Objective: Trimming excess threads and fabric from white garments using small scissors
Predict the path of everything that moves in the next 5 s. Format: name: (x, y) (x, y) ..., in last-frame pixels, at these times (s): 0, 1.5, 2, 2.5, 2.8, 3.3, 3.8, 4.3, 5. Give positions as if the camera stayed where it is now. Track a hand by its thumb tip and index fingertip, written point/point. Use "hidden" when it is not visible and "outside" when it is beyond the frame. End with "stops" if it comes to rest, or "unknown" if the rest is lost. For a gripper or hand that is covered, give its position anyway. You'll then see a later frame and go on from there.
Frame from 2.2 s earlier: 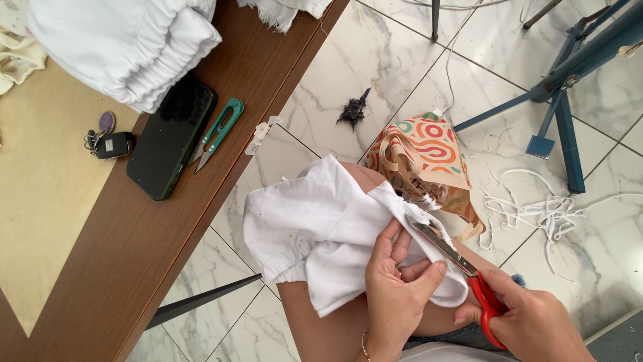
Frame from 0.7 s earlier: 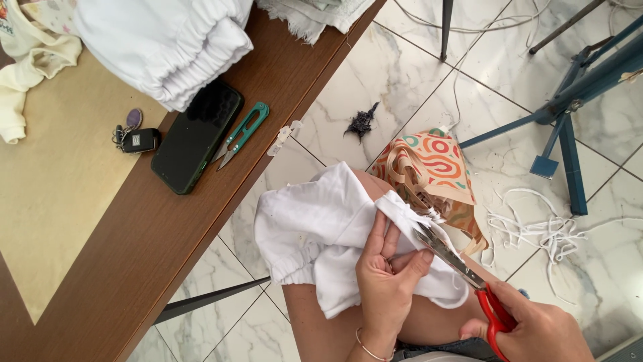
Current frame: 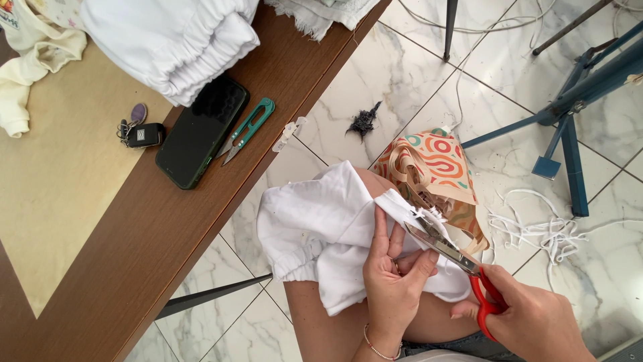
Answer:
white shorts with elastic waistband: (337, 233) (360, 240) (354, 238) (336, 257) (321, 264) (314, 267) (312, 268) (315, 265) (347, 267)
red-handled scissors: (472, 269) (580, 278) (489, 309) (429, 330) (409, 346) stops
left hand: (435, 256)/(377, 210) (434, 303)/(432, 290) (278, 265)/(261, 260) (227, 300)/(237, 284) (251, 285)/(249, 278) (255, 296)/(249, 279) (263, 299)/(255, 290) (251, 298)/(241, 296) (300, 209)/(300, 208)
right hand: (456, 308)/(483, 278) (582, 275)/(548, 258) unknown

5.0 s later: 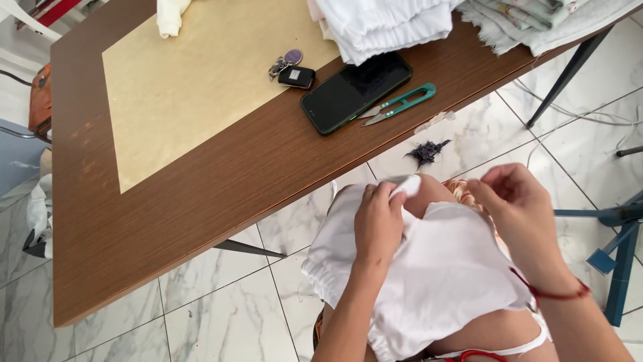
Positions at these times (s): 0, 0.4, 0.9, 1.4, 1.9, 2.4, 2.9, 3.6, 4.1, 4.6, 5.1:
white shorts with elastic waistband: (427, 266) (447, 282) (429, 259) (418, 263) (427, 258) (360, 243) (439, 247) stops
red-handled scissors: (467, 357) (467, 357) (467, 357) (467, 357) (467, 357) (467, 357) outside outside (544, 361) (541, 361) (540, 357)
thin white fabric strip: (522, 348) (522, 348) (522, 348) (505, 348) outside hidden hidden hidden hidden hidden hidden
left hand: (401, 198)/(398, 198) (371, 252)/(384, 258) (334, 285)/(333, 273) (365, 252)/(386, 238) (415, 255)/(422, 248) (313, 255)/(345, 210) (472, 280)/(471, 262) (509, 315)/(494, 279) (518, 319)/(508, 283) (514, 315)/(501, 279) (514, 319)/(505, 286)
right hand: (469, 183)/(483, 186) (458, 230)/(454, 207) (525, 245)/(484, 223) (519, 346)/(520, 335) outside outside outside outside outside outside outside

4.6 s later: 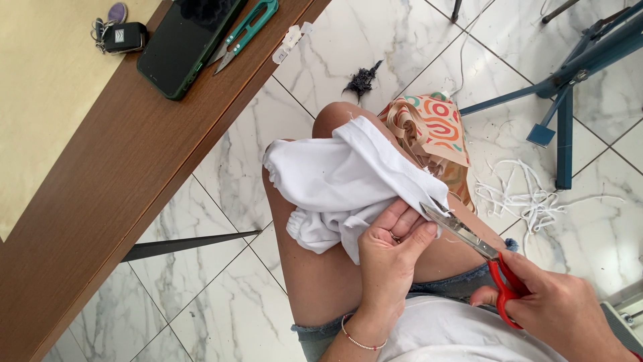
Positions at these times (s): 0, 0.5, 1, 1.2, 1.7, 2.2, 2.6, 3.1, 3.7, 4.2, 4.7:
white shorts with elastic waistband: (348, 183) (349, 182) (349, 188) (350, 187) (348, 190) (349, 186) (351, 189) (343, 188) (341, 189) (337, 187) (296, 214)
red-handled scissors: (489, 252) (487, 249) (479, 247) (477, 246) (477, 247) (476, 246) (471, 238) (463, 230) (462, 231) (466, 233) (513, 220)
left hand: (436, 225)/(423, 191) (438, 228)/(428, 196) (448, 241)/(422, 194) (448, 241)/(425, 198) (434, 230)/(409, 188) (426, 219)/(401, 180) (436, 225)/(408, 180) (435, 221)/(406, 170) (432, 223)/(403, 175) (400, 206)/(394, 184) (365, 277)/(311, 209)
right hand: (476, 297)/(504, 264) (479, 286)/(497, 274) (462, 295)/(484, 248) (469, 288)/(478, 246) (459, 292)/(487, 248) (464, 280)/(482, 259) (458, 278)/(475, 238) (445, 281)/(469, 224) (443, 280)/(470, 227) (454, 278)/(475, 231) (481, 261)/(505, 224)

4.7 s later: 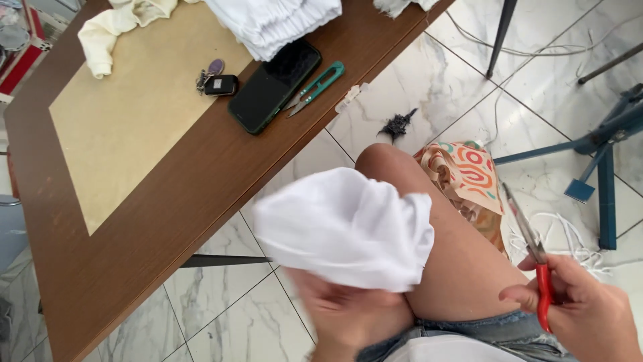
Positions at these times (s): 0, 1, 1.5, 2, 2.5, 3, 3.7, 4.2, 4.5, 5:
white shorts with elastic waistband: (344, 229) (373, 225) (371, 226) (370, 225) (370, 223) (371, 224) stops
red-handled scissors: (540, 261) (507, 291) (509, 287) (504, 280) (504, 287) (500, 277) (492, 268) (489, 263) (485, 260) (478, 250)
left hand: (400, 287)/(355, 227) (463, 262)/(437, 223) (464, 261)/(442, 223) (463, 264)/(441, 223) (445, 243)/(425, 211) (453, 247)/(435, 214) (451, 248)/(432, 212) (448, 241)/(422, 202) (446, 238)/(422, 203) (455, 244)/(421, 195)
right hand: (507, 299)/(531, 264) (488, 330)/(517, 296) (489, 326)/(523, 290) (484, 322)/(519, 288) (499, 326)/(516, 292) (488, 320)/(510, 287) (477, 313)/(500, 275) (474, 311)/(500, 271) (475, 301)/(488, 262) (465, 297)/(489, 255)

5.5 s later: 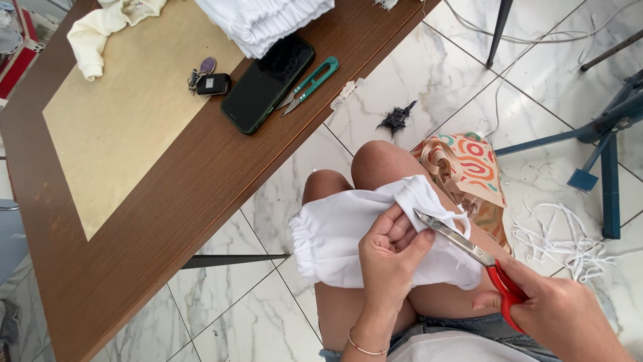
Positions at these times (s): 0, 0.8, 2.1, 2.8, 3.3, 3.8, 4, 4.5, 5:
white shorts with elastic waistband: (367, 231) (372, 236) (372, 218) (370, 215) stops
red-handled scissors: (488, 261) (490, 265) (499, 270) (493, 258) (493, 238) (496, 239) (494, 237) (488, 226) (482, 228)
left hand: (433, 233)/(413, 195) (437, 241)/(421, 207) (466, 262)/(444, 214) (440, 231)/(415, 194) (449, 221)/(427, 185) (447, 213)/(424, 179) (447, 207)/(422, 173) (448, 210)/(426, 175) (450, 211)/(427, 173)
right hand: (479, 306)/(497, 261) (480, 306)/(500, 267) (483, 314)/(512, 275) (486, 297)/(506, 270) (483, 280)/(506, 249) (484, 274)/(510, 254) (498, 273)/(507, 251) (467, 261)/(510, 248) (461, 270)/(504, 241)

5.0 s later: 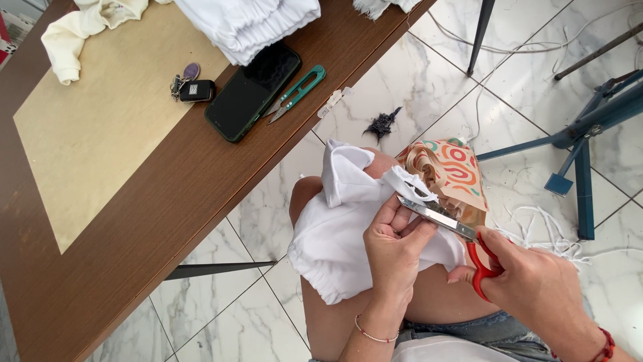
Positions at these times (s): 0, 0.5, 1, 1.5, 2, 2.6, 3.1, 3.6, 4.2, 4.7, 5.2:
white shorts with elastic waistband: (355, 222) (354, 223) (356, 223) (356, 221) (373, 221) (350, 222) (361, 220) (367, 223) (313, 214) (375, 232) (370, 226)
red-handled scissors: (468, 234) (472, 234) (475, 235) (469, 230) (477, 319) (419, 326) stops
thin white fabric strip: hidden hidden hidden hidden hidden (400, 189) (500, 208) hidden hidden hidden hidden
left hand: (438, 219)/(415, 181) (424, 211)/(405, 181) (423, 207)/(407, 183) (424, 207)/(409, 186) (360, 231)/(361, 206) (334, 221)/(340, 205) (335, 223)/(340, 214) (332, 224)/(341, 205) (227, 233)/(217, 209) (338, 314)/(332, 323) (288, 294)/(288, 300)
right hand: (448, 276)/(489, 247) (462, 274)/(489, 243) (459, 272)/(492, 255) (457, 261)/(481, 242) (511, 344)/(485, 311) (397, 235)/(373, 225) (544, 221)/(546, 214) (456, 225)/(443, 231) (393, 191)/(399, 186) (505, 249)/(506, 231) unknown

